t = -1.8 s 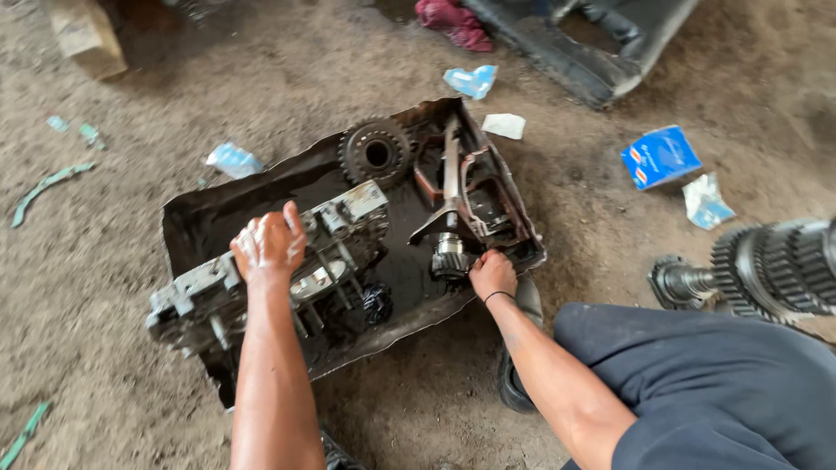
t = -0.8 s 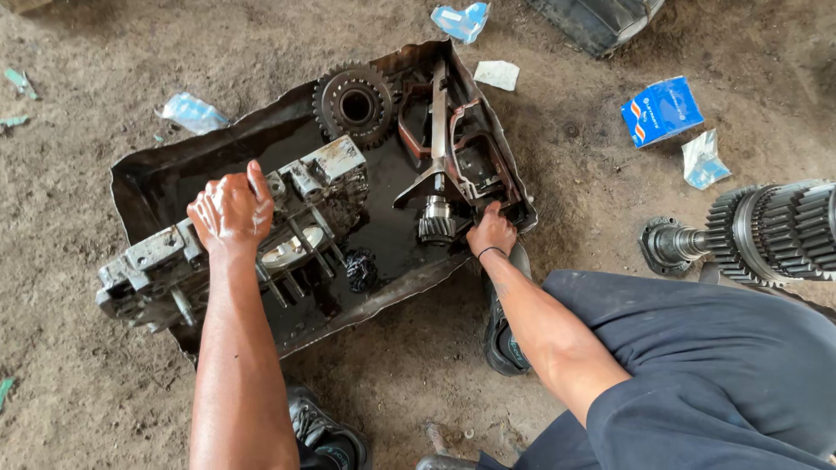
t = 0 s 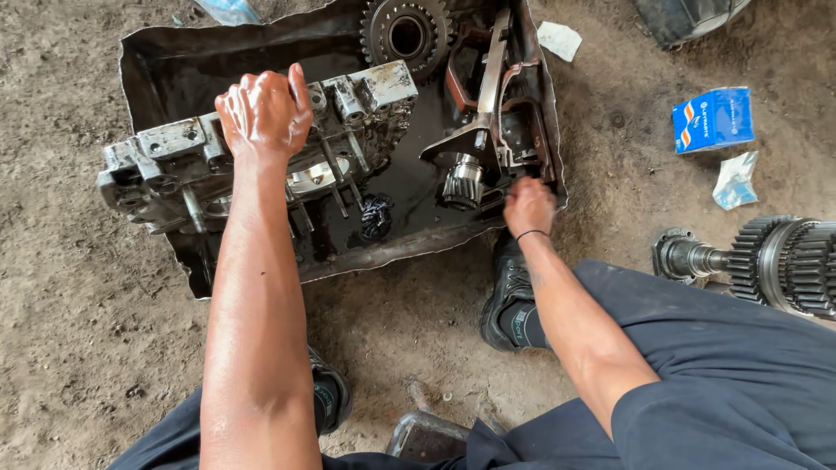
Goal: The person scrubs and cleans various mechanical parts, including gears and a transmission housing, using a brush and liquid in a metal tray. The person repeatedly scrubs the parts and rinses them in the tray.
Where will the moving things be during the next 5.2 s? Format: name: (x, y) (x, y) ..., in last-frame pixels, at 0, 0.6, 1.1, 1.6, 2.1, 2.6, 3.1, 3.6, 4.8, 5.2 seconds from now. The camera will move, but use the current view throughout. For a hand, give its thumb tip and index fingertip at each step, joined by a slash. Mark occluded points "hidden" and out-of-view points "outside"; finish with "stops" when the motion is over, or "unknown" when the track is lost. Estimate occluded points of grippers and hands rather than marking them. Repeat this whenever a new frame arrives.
dark scrubbing brush: hidden hidden hidden hidden (523, 182) (518, 153) (435, 173) (427, 197) (420, 189) (412, 159)
left hand: (293, 64)/(282, 112) (298, 65)/(284, 106) (297, 67)/(284, 109) (295, 64)/(281, 106) (294, 62)/(283, 104) (291, 61)/(284, 101) (292, 61)/(290, 103) (285, 55)/(286, 104) (299, 55)/(286, 100) (329, 66)/(286, 90)
right hand: (510, 198)/(515, 192) (495, 219)/(499, 204) (495, 208)/(498, 205) (496, 205)/(498, 202) (531, 180)/(521, 170) (541, 127)/(540, 131) (465, 139)/(464, 136) (438, 170)/(445, 176) (414, 197)/(424, 194) (406, 164)/(409, 172)

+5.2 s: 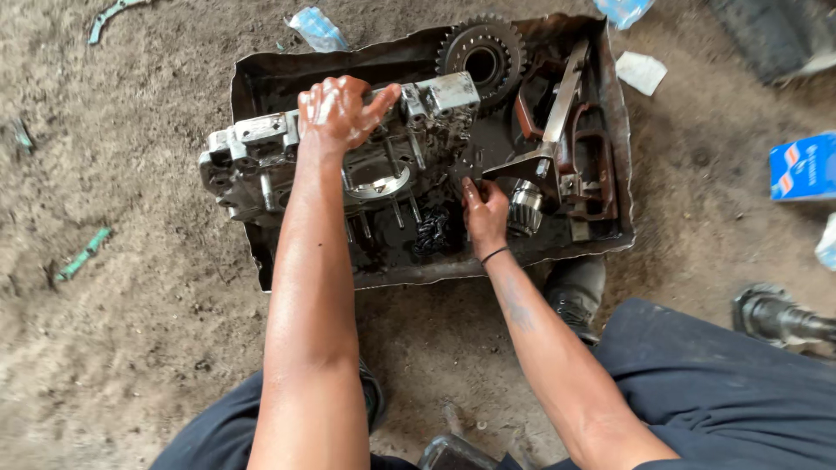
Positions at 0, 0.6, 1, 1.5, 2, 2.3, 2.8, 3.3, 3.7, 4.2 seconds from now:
dark scrubbing brush: (470, 178) (452, 176) (460, 169) (452, 158) (461, 149) (444, 146) (460, 154) (450, 139) (441, 145) (457, 154)
right hand: (464, 182)/(466, 190) (446, 183)/(454, 173) (451, 176)/(460, 168) (450, 168)/(463, 154) (462, 156)/(473, 139) (458, 154)/(462, 137) (461, 164)/(475, 153) (460, 151)/(476, 151) (455, 149)/(472, 149) (455, 162)/(463, 154)

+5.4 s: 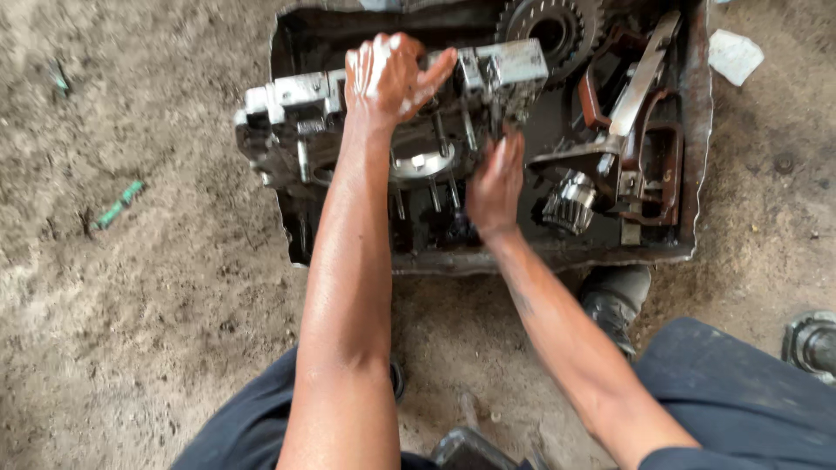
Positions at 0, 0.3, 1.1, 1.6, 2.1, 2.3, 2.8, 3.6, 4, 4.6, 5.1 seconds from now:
dark scrubbing brush: (496, 124) (500, 136) (496, 132) (495, 133) (489, 163) (493, 124) (491, 147) (488, 144) (488, 135) (491, 158) (486, 130)
right hand: (495, 146)/(500, 136) (494, 162)/(498, 149) (493, 154)/(498, 140) (490, 155)/(496, 144) (483, 177)/(489, 165) (486, 146)/(489, 142) (486, 164)/(482, 159) (484, 157)/(502, 143) (489, 157)/(493, 145) (488, 174)/(484, 163) (479, 160)/(479, 149)

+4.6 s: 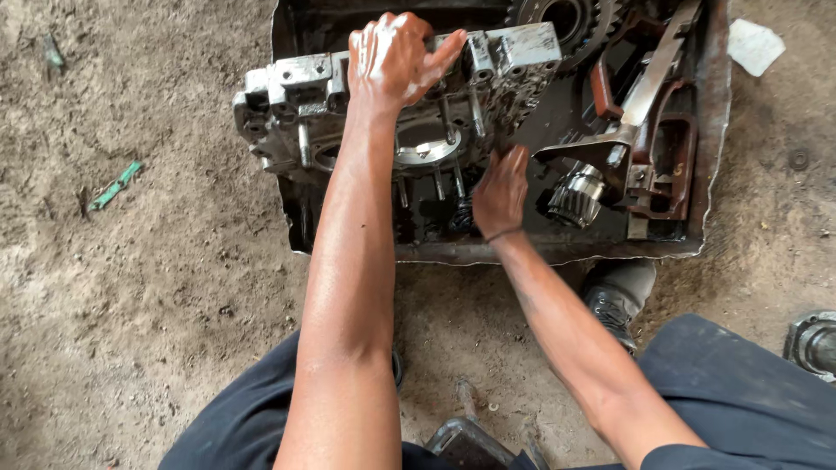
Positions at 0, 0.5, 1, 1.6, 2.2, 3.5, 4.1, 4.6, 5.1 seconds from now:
dark scrubbing brush: (503, 142) (499, 114) (499, 126) (491, 153) (495, 117) (496, 136) (494, 150) (495, 128) (490, 144)
right hand: (499, 160)/(496, 148) (491, 144)/(491, 133) (497, 147)/(490, 130) (487, 164)/(491, 155) (487, 138)/(490, 128) (490, 150)/(495, 149) (492, 155)/(507, 145) (482, 152)/(484, 141) (483, 157)/(493, 156)

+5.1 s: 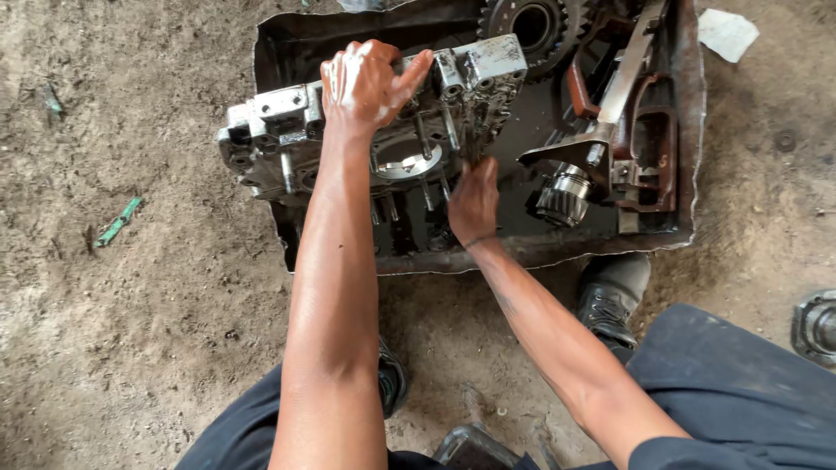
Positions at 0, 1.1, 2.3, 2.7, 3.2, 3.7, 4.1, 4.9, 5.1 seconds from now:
dark scrubbing brush: (474, 151) (474, 147) (477, 154) (475, 158) (480, 152) (480, 139) (480, 142) (487, 137) (475, 146)
left hand: (429, 54)/(394, 62) (431, 59)/(394, 67) (430, 55)/(391, 69) (427, 61)/(392, 75) (432, 63)/(394, 86) (431, 62)/(393, 83) (435, 57)/(395, 66) (437, 64)/(398, 80) (435, 67)/(397, 89)
right hand: (469, 165)/(479, 163) (469, 163)/(478, 161) (469, 164)/(481, 161) (464, 166)/(473, 167) (474, 159)/(477, 163) (473, 151)/(475, 153) (472, 151)/(476, 149) (472, 161)/(489, 146) (463, 158)/(476, 155)

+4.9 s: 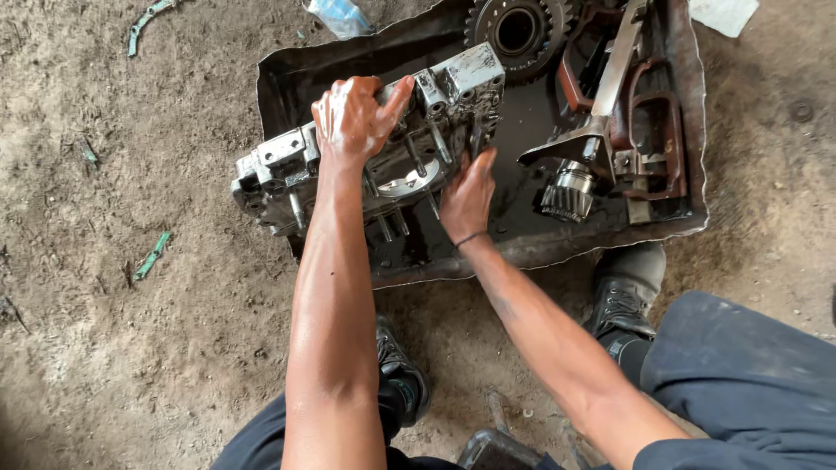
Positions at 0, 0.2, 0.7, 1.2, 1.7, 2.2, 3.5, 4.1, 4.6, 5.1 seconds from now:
dark scrubbing brush: (475, 141) (467, 151) (475, 147) (489, 155) (485, 157) (481, 132) (478, 147) (486, 165) (484, 165) (486, 142)
right hand: (464, 167)/(479, 150) (456, 165)/(469, 159) (469, 159)/(475, 156) (485, 173)/(488, 169) (483, 178)/(484, 157) (476, 160)/(487, 137) (476, 160)/(482, 144) (482, 172)/(497, 159) (479, 178)/(495, 167) (479, 155)/(489, 149)

